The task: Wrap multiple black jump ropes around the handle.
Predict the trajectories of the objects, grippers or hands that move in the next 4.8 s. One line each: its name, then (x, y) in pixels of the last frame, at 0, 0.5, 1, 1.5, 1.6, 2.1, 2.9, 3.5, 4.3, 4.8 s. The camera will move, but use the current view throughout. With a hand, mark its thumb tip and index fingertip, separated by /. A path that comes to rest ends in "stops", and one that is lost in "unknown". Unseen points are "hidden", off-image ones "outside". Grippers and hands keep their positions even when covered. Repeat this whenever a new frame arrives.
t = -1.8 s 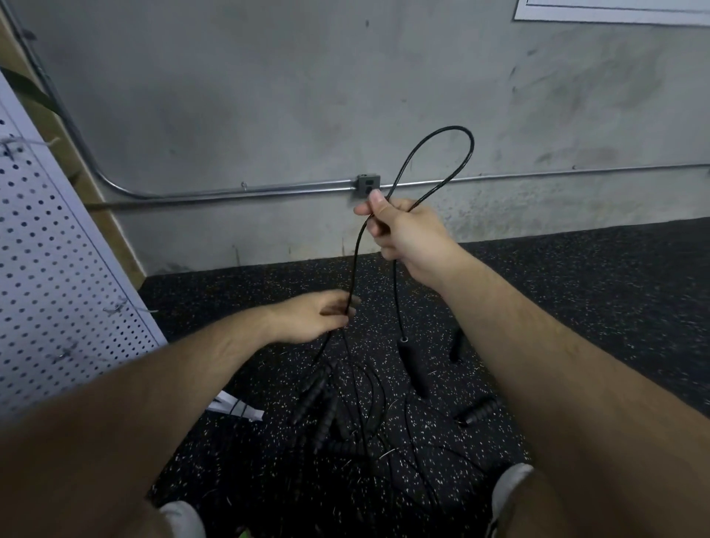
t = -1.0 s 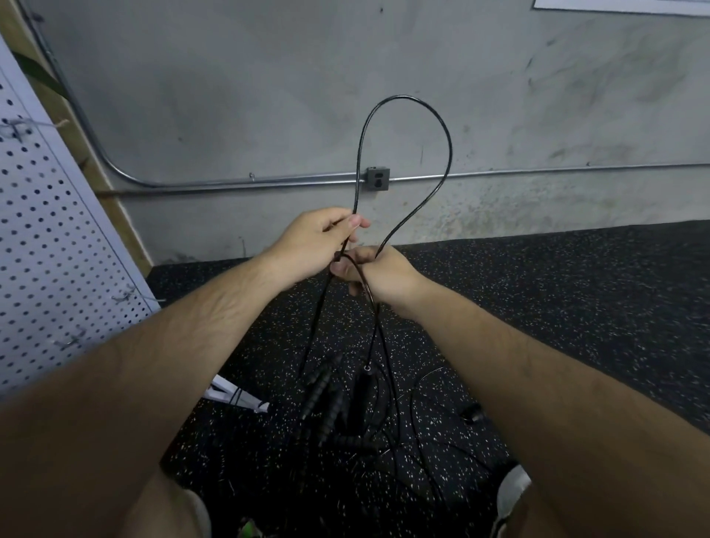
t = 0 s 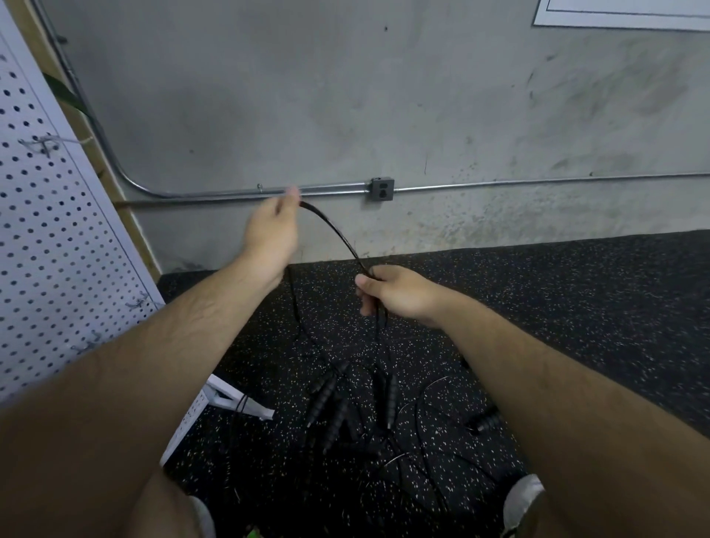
black jump rope with foam handles: (375, 300) (352, 301) (345, 281) (342, 305) (336, 304) (334, 292) (348, 299) (354, 286) (353, 274) (349, 267)
left hand: (283, 187)/(294, 203) (362, 292)/(364, 295) (324, 195)/(334, 206) (348, 273)/(350, 281) (344, 256)/(346, 264) (332, 225)/(336, 230) (360, 279)/(368, 275) (354, 248)/(360, 255) (319, 279)/(301, 275) (334, 288)/(332, 244)
right hand: (362, 280)/(362, 300) (363, 197)/(352, 213) (342, 291)/(345, 304) (357, 212)/(352, 225) (351, 243)/(349, 244) (331, 262)/(344, 275) (355, 226)/(371, 246) (354, 241)/(369, 252) (370, 307)/(374, 270) (365, 288)/(372, 257)

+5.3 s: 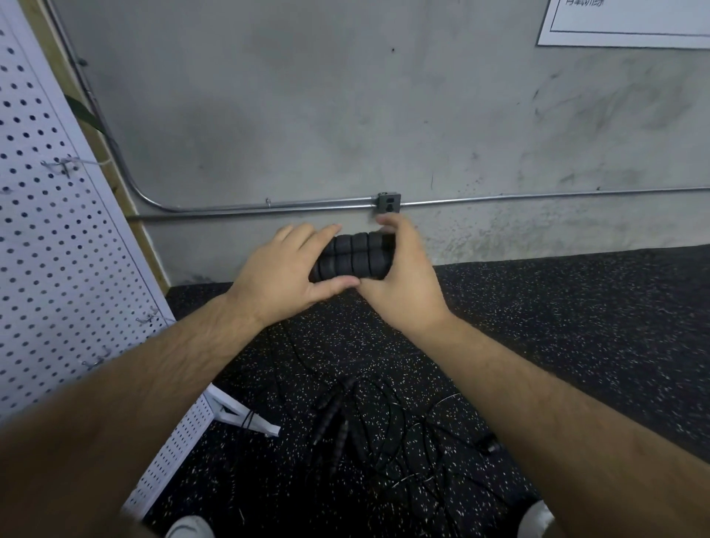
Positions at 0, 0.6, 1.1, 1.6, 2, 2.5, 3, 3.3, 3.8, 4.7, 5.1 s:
black jump rope with foam handles: (353, 256) (302, 242) (292, 293) (307, 294) (319, 314) (311, 261) (302, 301) (316, 367) (302, 287) (335, 345) (340, 299)
left hand: (356, 276)/(332, 223) (301, 262)/(302, 206) (290, 313)/(310, 261) (308, 318)/(300, 267) (320, 337)/(319, 285) (316, 283)/(300, 239) (299, 324)/(292, 275) (315, 387)/(319, 331) (307, 319)/(290, 262) (334, 375)/(334, 309) (330, 324)/(326, 267)
right hand: (354, 275)/(374, 222) (265, 305)/(266, 324) (325, 280)/(342, 302) (328, 296)/(343, 293) (357, 271)/(345, 266) (328, 288)/(320, 313) (328, 312)/(336, 328) (351, 311)/(350, 312) (309, 340)/(325, 365) (349, 296)/(359, 294) (349, 312)/(345, 328)

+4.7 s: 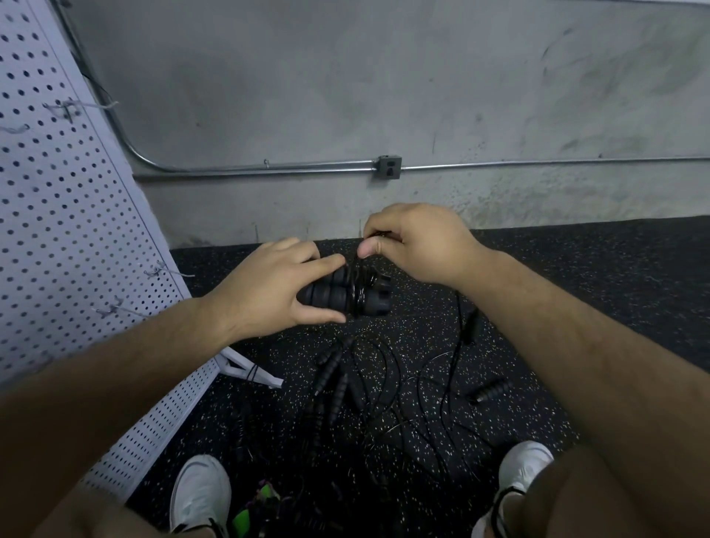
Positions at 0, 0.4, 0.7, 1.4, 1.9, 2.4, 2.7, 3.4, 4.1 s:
black jump rope with foam handles: (344, 291) (349, 247) (304, 229) (353, 303) (325, 256) (330, 309) (366, 318) (314, 261) (366, 286)
left hand: (344, 316)/(342, 259) (342, 268)/(337, 215) (299, 256)/(293, 204) (338, 325)/(355, 267) (317, 281)/(310, 227) (314, 328)/(327, 281) (349, 342)/(360, 285) (294, 288)/(299, 235) (342, 319)/(346, 244)
right hand: (358, 244)/(367, 244) (357, 262)/(353, 276) (319, 279)/(325, 302) (372, 248)/(364, 242) (328, 296)/(333, 311) (341, 285)/(362, 286) (375, 264)/(376, 264) (304, 318)/(315, 345) (370, 233)/(374, 240)

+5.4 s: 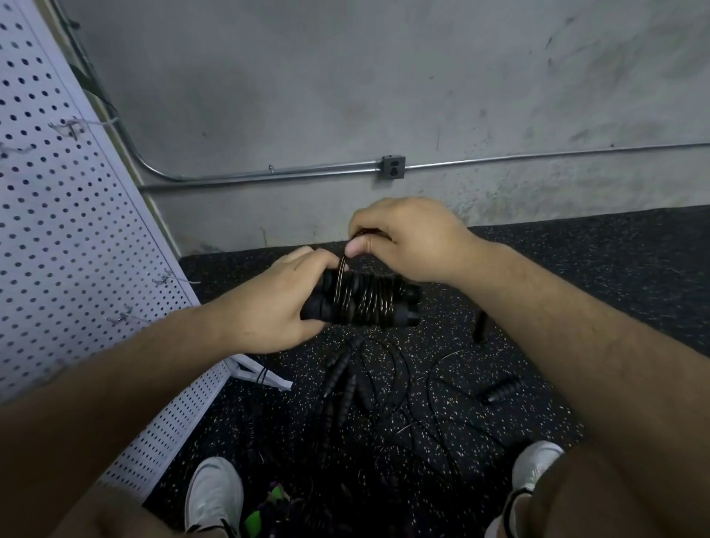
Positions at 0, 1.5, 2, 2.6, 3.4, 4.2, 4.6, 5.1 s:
black jump rope with foam handles: (361, 298) (354, 214) (347, 212) (339, 191) (341, 210) (350, 219) (361, 278) (382, 292)
left hand: (329, 317)/(341, 269) (355, 247)/(346, 202) (337, 230)/(347, 194) (340, 232)/(333, 180) (341, 256)/(341, 198) (341, 246)/(352, 193) (355, 278)/(355, 253) (351, 271)/(364, 258)
right hand: (346, 243)/(353, 243) (342, 251)/(335, 231) (374, 216)/(377, 214) (379, 232)/(372, 230) (357, 243)/(361, 239) (353, 244)/(350, 238) (358, 246)/(354, 246) (369, 253)/(373, 259)

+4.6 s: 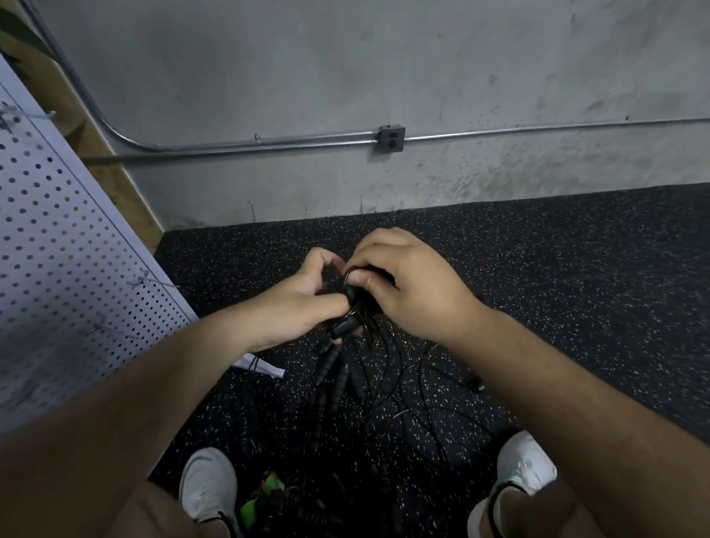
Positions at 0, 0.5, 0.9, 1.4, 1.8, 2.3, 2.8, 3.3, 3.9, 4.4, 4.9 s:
black jump rope with foam handles: (357, 307) (381, 318) (405, 349) (330, 326) (309, 358) (302, 486) (314, 492) hidden hidden hidden hidden
black jump rope with foam handles: (338, 380) (338, 380) (338, 380) (338, 380) (338, 380) (338, 380) (338, 380) (338, 380) (338, 380) (356, 409) (362, 419)
left hand: (351, 306)/(351, 275) (346, 290)/(361, 280) (358, 326)/(372, 312) (300, 312)/(312, 300) (298, 343)/(303, 330) (298, 471)/(304, 461) (304, 465)/(299, 478) (368, 448)/(368, 436) (366, 445)/(359, 448) (362, 441)/(361, 449) (361, 449)/(370, 457)
right hand: (354, 273)/(351, 270) (366, 277)/(371, 280) (381, 269)/(388, 283) (325, 348)/(317, 298) (300, 386)/(305, 333) (282, 516)/(303, 462) (309, 497)/(319, 498) (374, 451)/(371, 434) (375, 443)/(374, 430) stops

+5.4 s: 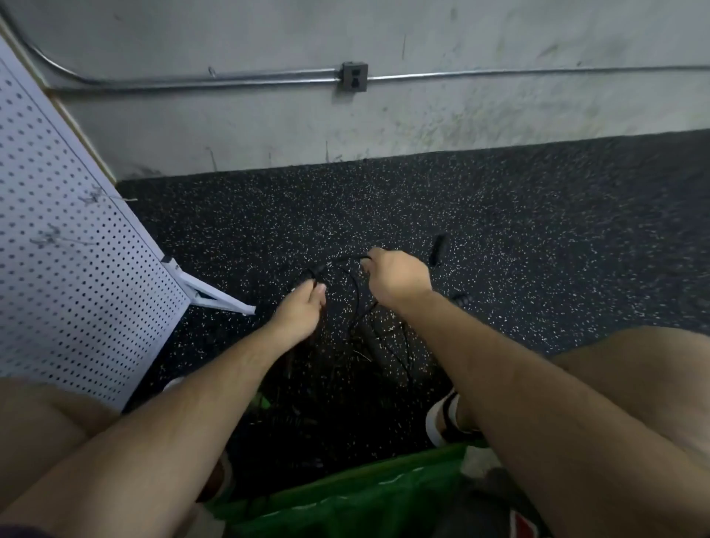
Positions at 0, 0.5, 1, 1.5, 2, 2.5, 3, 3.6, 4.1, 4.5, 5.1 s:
black jump rope with foam handles: (338, 294) (336, 178) (317, 177) (304, 173) (324, 166) (320, 171) (310, 192) (330, 167) (328, 182) (334, 180) (323, 220)
left hand: (319, 278)/(322, 300) (307, 102)/(319, 125) (273, 58)/(286, 71) (278, 60)/(294, 73) (317, 139)/(323, 154) (270, 47)/(291, 56) (261, 73)/(286, 90) (311, 121)/(319, 132) (298, 114)/(309, 105) (323, 139)/(312, 120) (318, 104)/(329, 122)
right hand: (369, 259)/(374, 268) (362, 110)/(358, 137) (318, 147)/(320, 165) (285, 143)/(293, 157) (334, 106)/(326, 123) (302, 184)/(303, 175) (296, 168)/(305, 173) (311, 109)/(317, 107) (306, 123)/(321, 142) (307, 77)/(319, 96) (308, 186)/(312, 181)

